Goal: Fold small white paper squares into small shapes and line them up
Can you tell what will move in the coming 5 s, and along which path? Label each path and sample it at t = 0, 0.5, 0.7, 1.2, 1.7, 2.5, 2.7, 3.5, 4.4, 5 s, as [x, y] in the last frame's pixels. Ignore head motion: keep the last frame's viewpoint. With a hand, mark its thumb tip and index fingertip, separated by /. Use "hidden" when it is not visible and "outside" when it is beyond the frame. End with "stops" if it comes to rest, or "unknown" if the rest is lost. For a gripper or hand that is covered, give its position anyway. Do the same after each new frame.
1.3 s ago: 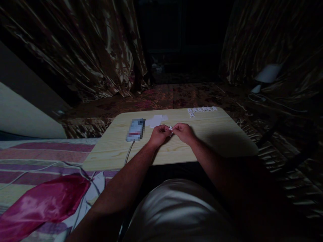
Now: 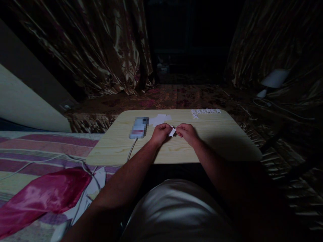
small folded white paper shape: [173, 132] [173, 132] [173, 133] [172, 134] [172, 133] [172, 135] [172, 135] [175, 125] [173, 126] [173, 126]
right hand: [177, 130]/[177, 132] [176, 131]/[176, 132] [176, 131]/[176, 132] [175, 132]/[175, 132] [175, 131]/[175, 132] [175, 132]/[175, 133] [175, 132]/[175, 133] [179, 126]/[179, 126] [176, 130]/[174, 123] [175, 130]/[173, 125]

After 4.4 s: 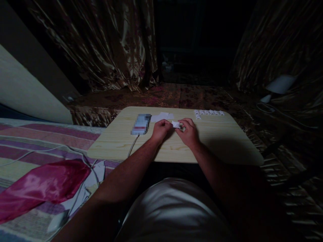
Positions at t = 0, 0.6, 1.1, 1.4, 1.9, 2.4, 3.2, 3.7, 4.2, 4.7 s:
left hand: [172, 125]/[170, 126] [172, 125]/[170, 127] [172, 123]/[171, 123] [175, 126]/[173, 127] [174, 126]/[172, 128] [176, 125]/[174, 123] [176, 125]/[173, 125] [180, 128]/[178, 128] stops

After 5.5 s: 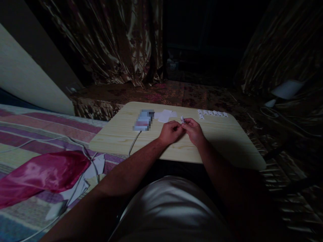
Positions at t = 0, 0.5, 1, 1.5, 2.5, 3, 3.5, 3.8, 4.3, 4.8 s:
small folded white paper shape: [182, 120] [182, 120] [180, 124] [178, 133] [181, 126] [182, 129] [183, 127] [184, 127] [186, 126] [209, 117]
left hand: [183, 128]/[182, 131] [180, 125]/[181, 127] [177, 122]/[177, 123] [170, 118]/[170, 120] [172, 121]/[172, 122] unknown
right hand: [183, 125]/[184, 122] [181, 125]/[183, 122] [180, 128]/[181, 124] [186, 126]/[184, 124] [186, 128]/[184, 128] [187, 131]/[189, 131] [183, 129]/[186, 124] [184, 129]/[187, 124] [187, 128]/[189, 124] [209, 119]/[212, 117]

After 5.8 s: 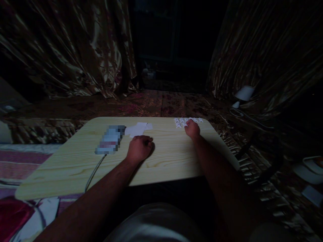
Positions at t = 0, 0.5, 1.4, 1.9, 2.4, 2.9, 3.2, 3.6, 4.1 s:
left hand: [151, 143]/[153, 141] [151, 143]/[152, 141] [151, 143]/[152, 141] [151, 143]/[153, 141] [150, 143]/[152, 141] [145, 140]/[145, 138] [139, 131]/[138, 129] [144, 131]/[138, 129] [143, 131]/[138, 129]
right hand: [186, 127]/[187, 124] [188, 127]/[187, 125] [186, 127]/[186, 125] [185, 127]/[186, 126] [185, 126]/[185, 125] [169, 132]/[168, 133] stops

